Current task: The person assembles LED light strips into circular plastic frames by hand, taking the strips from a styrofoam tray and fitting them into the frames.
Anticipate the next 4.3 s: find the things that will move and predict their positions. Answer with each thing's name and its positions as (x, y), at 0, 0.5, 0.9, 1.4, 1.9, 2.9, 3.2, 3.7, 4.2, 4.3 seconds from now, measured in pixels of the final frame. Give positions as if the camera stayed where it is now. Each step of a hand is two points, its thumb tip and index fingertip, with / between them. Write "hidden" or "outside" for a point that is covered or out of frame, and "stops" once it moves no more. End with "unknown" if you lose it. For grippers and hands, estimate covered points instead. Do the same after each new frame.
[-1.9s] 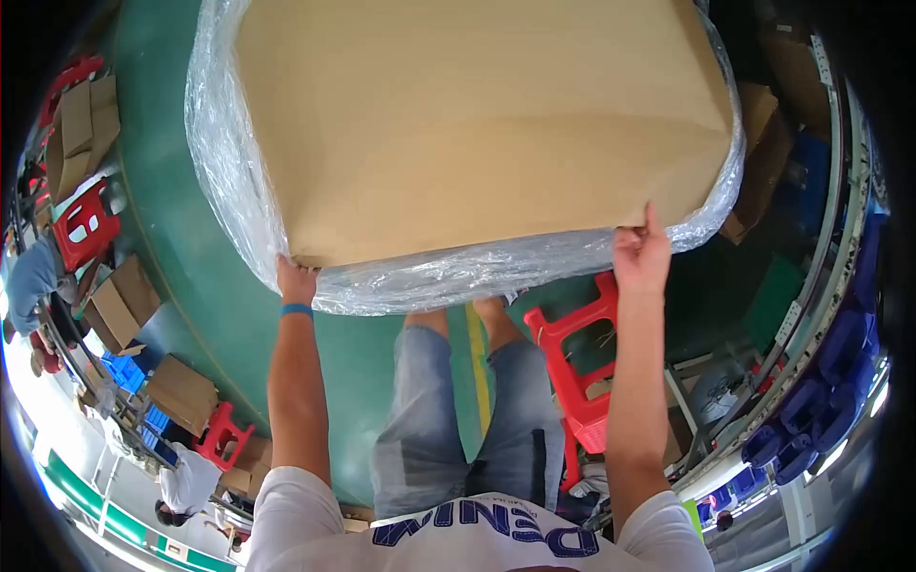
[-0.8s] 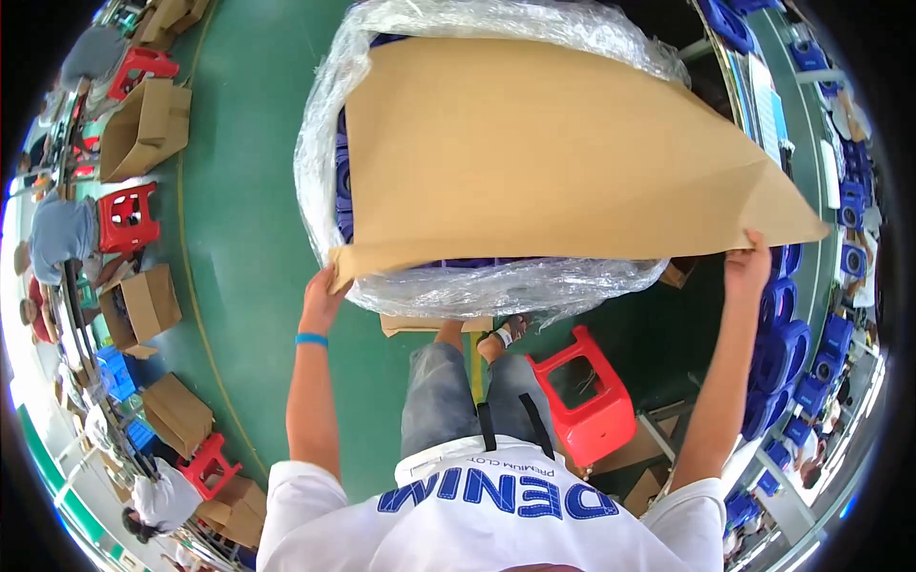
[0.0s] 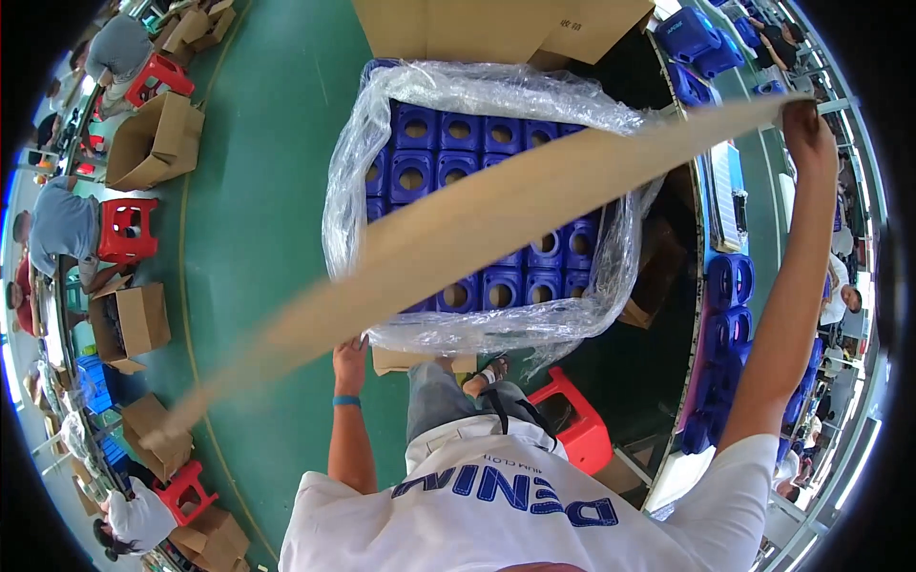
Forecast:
large brown cardboard sheet: (479, 222) (447, 172) (514, 317) (527, 304) (681, 324) (678, 353) (602, 372) (562, 412) (569, 407) (583, 395)
clear plastic wrap: (465, 332) (465, 332) (465, 332) (465, 332) (465, 332) (465, 332) (451, 328) (442, 345) (445, 341) (371, 151)
left hand: (350, 338)/(346, 318) (356, 359)/(355, 354) (291, 369)/(293, 366) (243, 288)/(249, 269) (409, 453)/(410, 454) (410, 381)/(411, 373) (423, 320)/(420, 317) (417, 349)/(419, 328) (409, 349)/(412, 337) (407, 368)/(410, 358)
right hand: (815, 108)/(814, 98) (521, 164)/(525, 133) (501, 405)/(491, 349) (618, 352)/(611, 340) (780, 325)/(785, 311) (747, 462)/(761, 447) (659, 486)/(675, 483) (612, 495)/(624, 492) (605, 512)/(613, 512) (607, 522)/(617, 518)

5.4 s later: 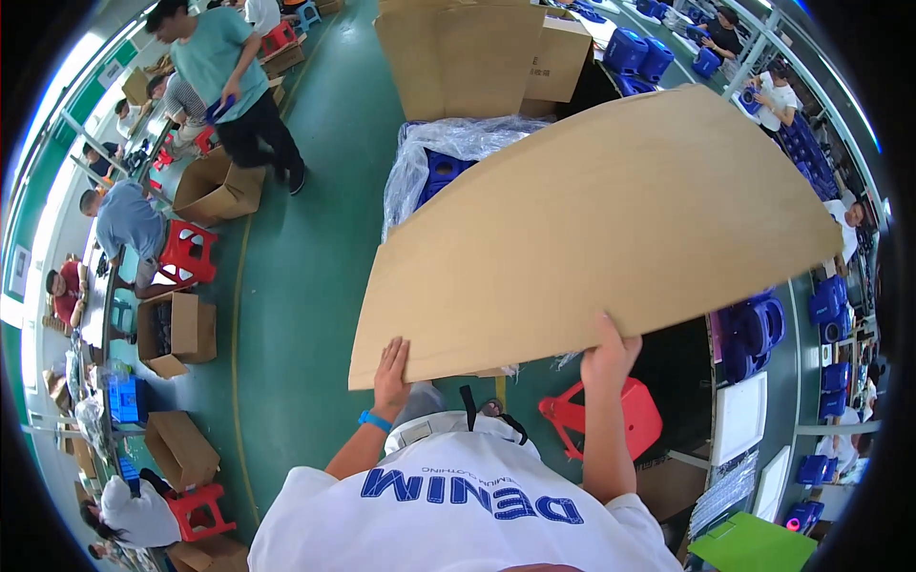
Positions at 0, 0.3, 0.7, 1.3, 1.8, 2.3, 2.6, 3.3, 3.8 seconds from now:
large brown cardboard sheet: (587, 236) (521, 183) (391, 110) (246, 62) (299, 26) (346, 6) (364, 3) (456, 45) (458, 22)
bunch of folded cardboard sheets: (461, 60) (461, 60) (461, 60) (461, 60) (445, 50) (459, 74) (455, 79) (459, 59) (459, 59)
left hand: (404, 372)/(409, 343) (365, 375)/(371, 344) (319, 325)/(318, 290) (275, 118)/(275, 120) (277, 79)/(279, 80) (313, 52)/(313, 55) (323, 41)/(327, 42) (406, 78)/(414, 75) (314, 164)/(316, 165)
right hand: (605, 314)/(613, 298) (490, 272)/(496, 259) (344, 199)/(348, 199) (265, 150)/(275, 135) (391, 16)/(392, 2) (412, 21)/(412, 23) (406, 29)/(406, 27) (384, 37)/(387, 29) (258, 274)/(257, 280)

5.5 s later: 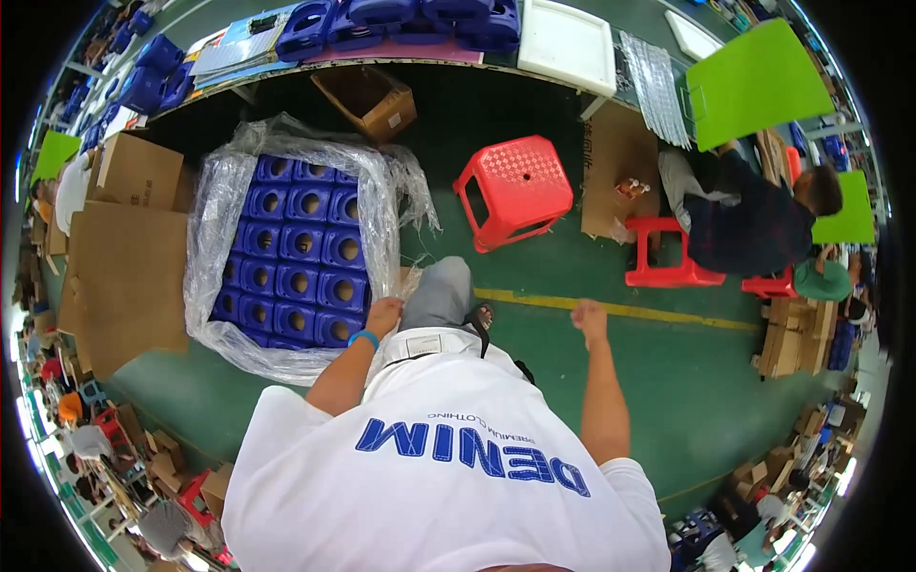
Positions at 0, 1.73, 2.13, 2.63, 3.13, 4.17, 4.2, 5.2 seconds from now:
blue plastic frame: hidden outside outside outside outside outside outside (565, 45)
white LED strip: hidden hidden hidden hidden (650, 106) (628, 73) (625, 74) (618, 89)
right hand: (581, 302)/(575, 305) (566, 165)/(563, 159) (571, 129)/(572, 122) (610, 119)/(605, 121) (641, 68)/(646, 72) (621, 45)/(619, 49) (613, 46)/(610, 51) (624, 64)/(617, 61)

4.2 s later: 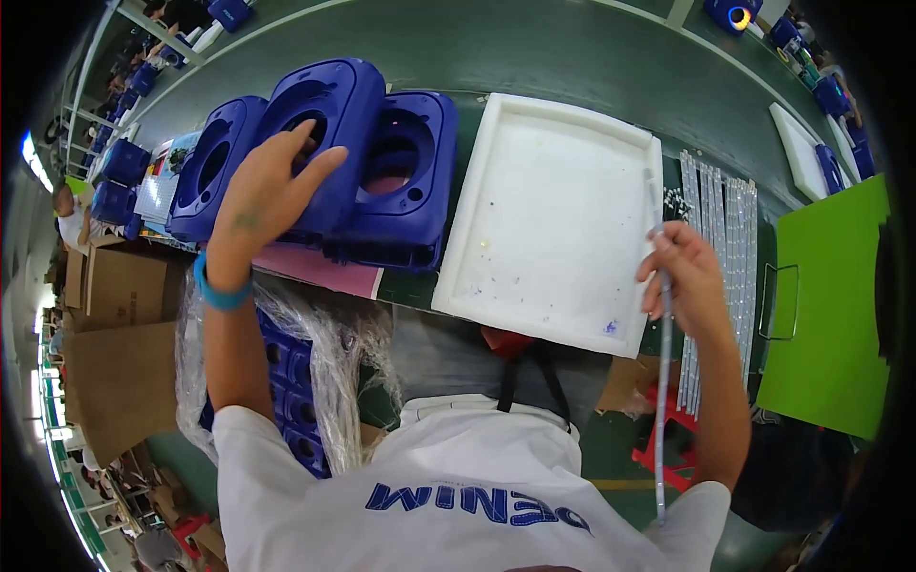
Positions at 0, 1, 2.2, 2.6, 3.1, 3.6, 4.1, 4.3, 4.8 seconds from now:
blue plastic frame: (312, 143) (557, 216) (566, 169) (548, 201) (564, 223) stops
white LED strip: (666, 315) (643, 334) (640, 341) (638, 337) (637, 340) (562, 331) (440, 280) (494, 261) (490, 230)
left hand: (337, 155)/(312, 136) (511, 225)/(544, 216) (572, 143)/(600, 114) (531, 203)/(514, 145) (532, 314)/(570, 265) (493, 174)/(511, 160) (476, 230)/(493, 225) (520, 258)/(535, 252) (503, 233)/(518, 227)
right hand: (658, 235)/(650, 239) (675, 262)/(662, 256) (677, 261)/(661, 263) (669, 256)/(653, 262) (669, 258)/(651, 263) (537, 285)/(533, 268) (664, 233)/(677, 247) (664, 241)/(668, 251) (677, 246)/(676, 253)

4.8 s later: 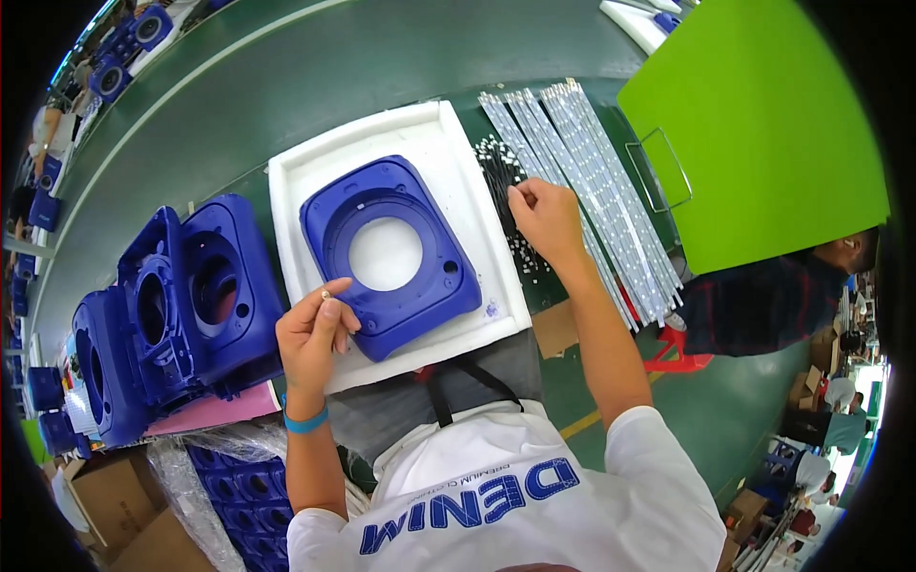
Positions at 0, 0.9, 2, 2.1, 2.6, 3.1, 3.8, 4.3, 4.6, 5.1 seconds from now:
white LED strip: (322, 303) hidden hidden hidden (340, 348) (339, 411) (362, 361) (361, 361) (360, 365) (362, 370)
short black wire with white connectors: (512, 207) hidden hidden hidden (487, 279) (456, 337) (415, 342) (411, 333) stops
left hand: (333, 300)/(346, 282) (353, 299)/(368, 279) (413, 335)/(403, 319) (425, 340)/(418, 327) (367, 327)/(374, 309) (354, 326)/(368, 304) (400, 349)/(400, 339) (395, 344)/(401, 317) stops
right hand: (515, 194)/(520, 199) (533, 198)/(537, 198) (535, 241)/(522, 225) (466, 312)/(446, 306) (481, 288)/(474, 274) (439, 321)/(419, 308) (415, 349)/(409, 342) (409, 341)/(406, 337) (414, 340)/(413, 338) (414, 339)/(413, 335)

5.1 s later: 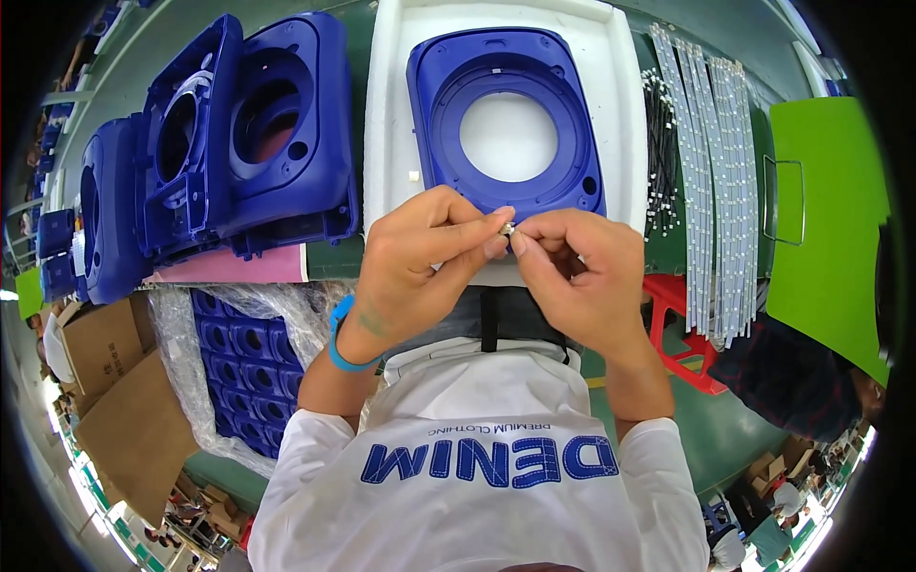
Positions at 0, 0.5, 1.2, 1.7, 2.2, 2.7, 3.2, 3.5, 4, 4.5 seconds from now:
blue plastic frame: (508, 134) (508, 134) (506, 140) (508, 155) (508, 155) (508, 155) (508, 155) (509, 160) (501, 156) (501, 156)
white LED strip: (441, 265) (446, 257) (391, 296) (397, 291) (409, 225) (432, 219) (396, 195) (460, 113) (486, 88) (500, 87)
short black wire with white connectors: (521, 236) (530, 234) (466, 268) (468, 264) (540, 160) (516, 145) (482, 116) (499, 135) (509, 23) (523, 81)
left hand: (499, 250)/(517, 220) (508, 248)/(529, 219) (428, 279)/(429, 256) (448, 271)/(457, 235) (465, 201)/(476, 174) (476, 208)/(476, 193) (438, 160)/(437, 142) (455, 124)/(458, 111) (462, 118)/(471, 98) (476, 108)/(487, 89)
right hand: (521, 248)/(522, 243) (528, 234)/(525, 231) (518, 266)/(526, 207) (472, 296)/(477, 259) (556, 112)/(549, 100) (527, 92)/(522, 83) (534, 51)/(538, 26) (429, 18)/(480, 57) (568, 65)/(566, 50) (401, 382)/(384, 373)

